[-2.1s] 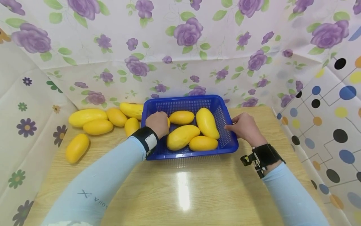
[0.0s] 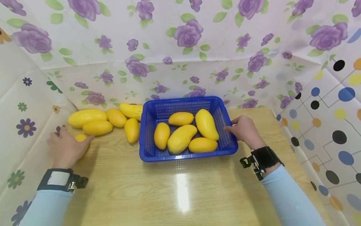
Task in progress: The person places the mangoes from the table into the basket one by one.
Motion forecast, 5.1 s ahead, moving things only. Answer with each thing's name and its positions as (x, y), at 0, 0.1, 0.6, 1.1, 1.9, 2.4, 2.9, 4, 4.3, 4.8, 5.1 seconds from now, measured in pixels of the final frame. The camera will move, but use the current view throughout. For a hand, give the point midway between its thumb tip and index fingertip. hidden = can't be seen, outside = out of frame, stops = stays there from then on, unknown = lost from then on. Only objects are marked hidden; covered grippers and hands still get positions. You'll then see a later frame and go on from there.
oval yellow mango: (77, 144) (77, 144) (77, 146) (78, 145) (79, 149) (84, 128) (126, 121) (164, 144) stops
left hand: (79, 132) (79, 134) (74, 137) (80, 144) (80, 151) (87, 129) (125, 122) (160, 142) (160, 141) (157, 140) (154, 137)

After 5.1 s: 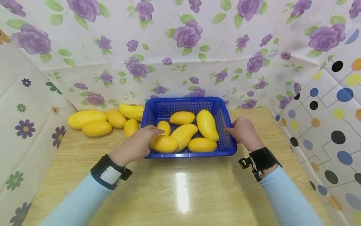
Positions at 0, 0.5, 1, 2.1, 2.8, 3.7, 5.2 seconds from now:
small yellow mango: (131, 129) (131, 129) (131, 129) (132, 129) (125, 137) (142, 107) (165, 113)
left hand: (154, 138) (123, 109) (123, 121) (131, 128) (124, 135) (139, 107) (160, 114)

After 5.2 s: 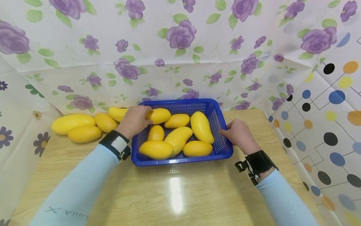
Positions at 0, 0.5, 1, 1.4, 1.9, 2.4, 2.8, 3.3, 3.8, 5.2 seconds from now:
oval golden mango: (85, 134) (85, 134) (85, 134) (85, 134) (85, 134) (85, 134) (85, 134) (86, 136) (90, 140) (142, 113)
left hand: (152, 117) (151, 119) (134, 106) (101, 110) (92, 129) (90, 132) (88, 135) (86, 139) (92, 140) (141, 113)

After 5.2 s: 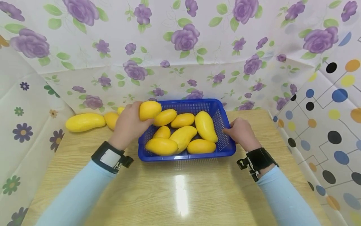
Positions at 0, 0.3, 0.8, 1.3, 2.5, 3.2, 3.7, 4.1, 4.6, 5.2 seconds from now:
oval golden mango: (148, 110) (163, 115) (172, 121) (174, 124) (170, 126) stops
long pale yellow mango: (86, 122) (86, 122) (86, 122) (86, 122) (86, 122) (86, 122) (86, 122) (93, 119) (94, 123) (95, 110)
left hand: (147, 111) (159, 116) (170, 127) (171, 130) (102, 101) (90, 119) (91, 126) (89, 128) (93, 131) (93, 116)

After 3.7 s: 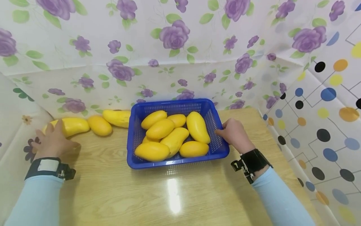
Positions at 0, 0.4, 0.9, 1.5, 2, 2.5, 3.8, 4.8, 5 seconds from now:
long pale yellow mango: (68, 127) (69, 129) (72, 133) (70, 120) (146, 113) (195, 133) (200, 137) (194, 135) (194, 135)
left hand: (72, 132) (70, 134) (74, 137) (74, 122) (140, 109) (187, 130) (196, 137) (146, 105) (112, 102)

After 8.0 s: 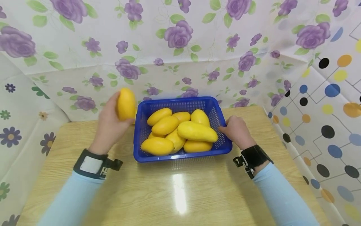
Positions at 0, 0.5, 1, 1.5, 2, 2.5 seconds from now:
small golden mango: (126, 105) (174, 102) (202, 105) (213, 115) (211, 116) (206, 115)
left hand: (126, 105) (169, 103) (191, 106) (203, 112) (199, 113) (195, 110)

